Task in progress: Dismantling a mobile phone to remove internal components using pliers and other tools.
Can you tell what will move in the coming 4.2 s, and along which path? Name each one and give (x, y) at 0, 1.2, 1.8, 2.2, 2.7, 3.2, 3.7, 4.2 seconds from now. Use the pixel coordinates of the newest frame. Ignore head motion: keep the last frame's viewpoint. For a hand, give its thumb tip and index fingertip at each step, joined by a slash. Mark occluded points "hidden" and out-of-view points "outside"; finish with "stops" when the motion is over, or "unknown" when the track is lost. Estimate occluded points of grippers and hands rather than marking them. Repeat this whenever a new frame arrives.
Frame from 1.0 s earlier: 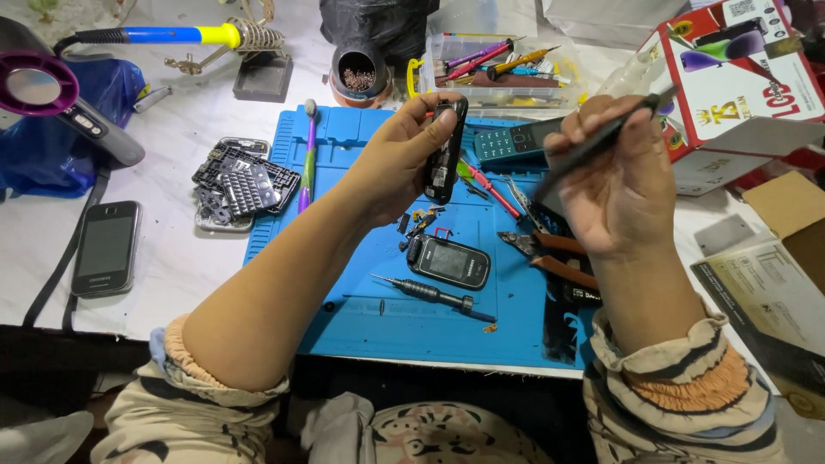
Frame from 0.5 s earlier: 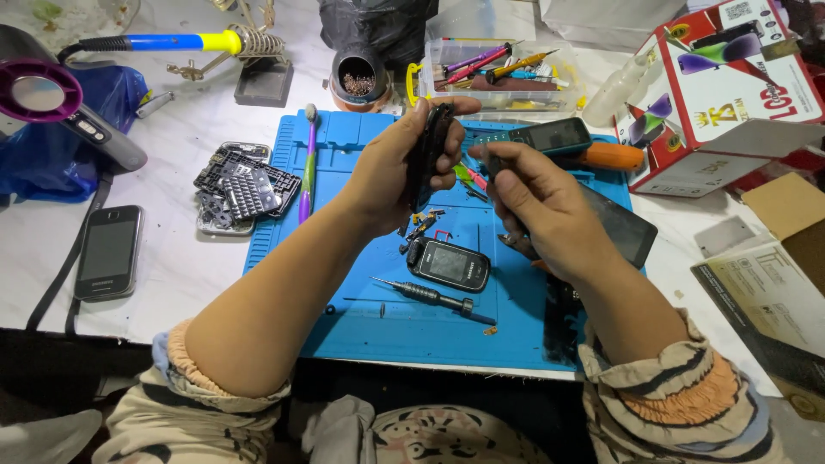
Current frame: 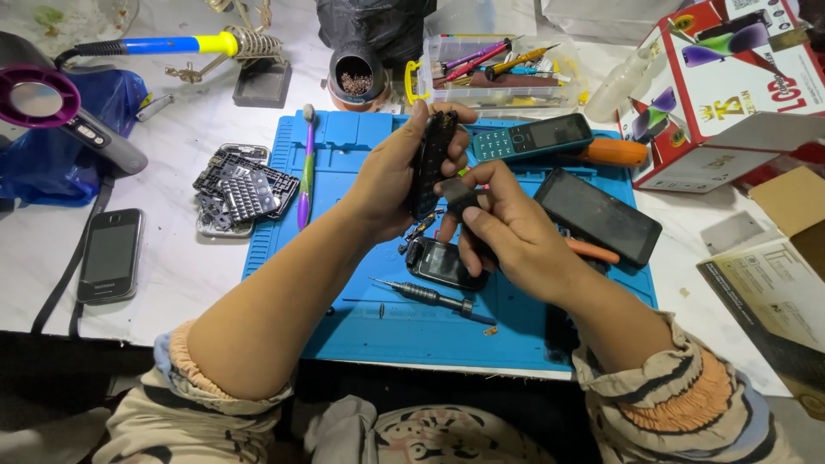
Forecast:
black phone body with exposed back: (431, 162) (429, 178) (410, 210) (435, 212) (455, 199) (461, 191) (454, 167) (455, 165)
black flat-bladed pry tool: (472, 219) (476, 223) (487, 223) (494, 221) (521, 198) (538, 161) (527, 146) (512, 152)
left hand: (417, 100)/(477, 112) (413, 113)/(458, 126) (459, 146)/(467, 142) (450, 145)/(453, 130) (451, 138)/(455, 135) (460, 144)/(494, 186) (442, 116)/(486, 156) (446, 123)/(484, 149)
right hand: (474, 212)/(458, 190) (486, 205)/(439, 178) (498, 218)/(451, 163) (499, 232)/(459, 174) (484, 216)/(474, 161) (526, 169)/(503, 129) (527, 147)/(513, 133) (513, 156)/(504, 142)

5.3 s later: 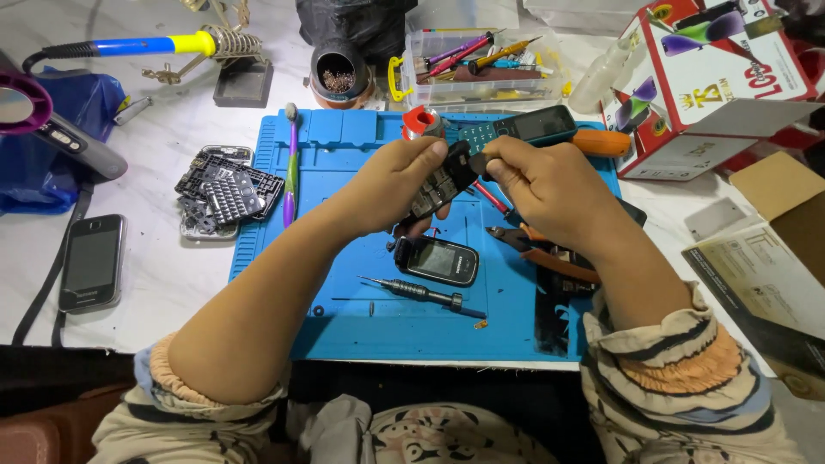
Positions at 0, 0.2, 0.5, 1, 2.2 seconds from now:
black phone body with exposed back: (438, 184) (428, 193) (424, 205) (427, 197) (435, 191)
black flat-bladed pry tool: (487, 169) (484, 180) (478, 196) (481, 192) (487, 183)
left hand: (439, 147)/(462, 155) (435, 153)/(464, 174) (440, 171)/(461, 197) (439, 161)/(464, 185) (443, 153)/(447, 194)
right hand: (495, 160)/(488, 177) (490, 162)/(496, 201) (483, 178)/(496, 216) (481, 177)/(494, 213) (490, 176)/(510, 199)

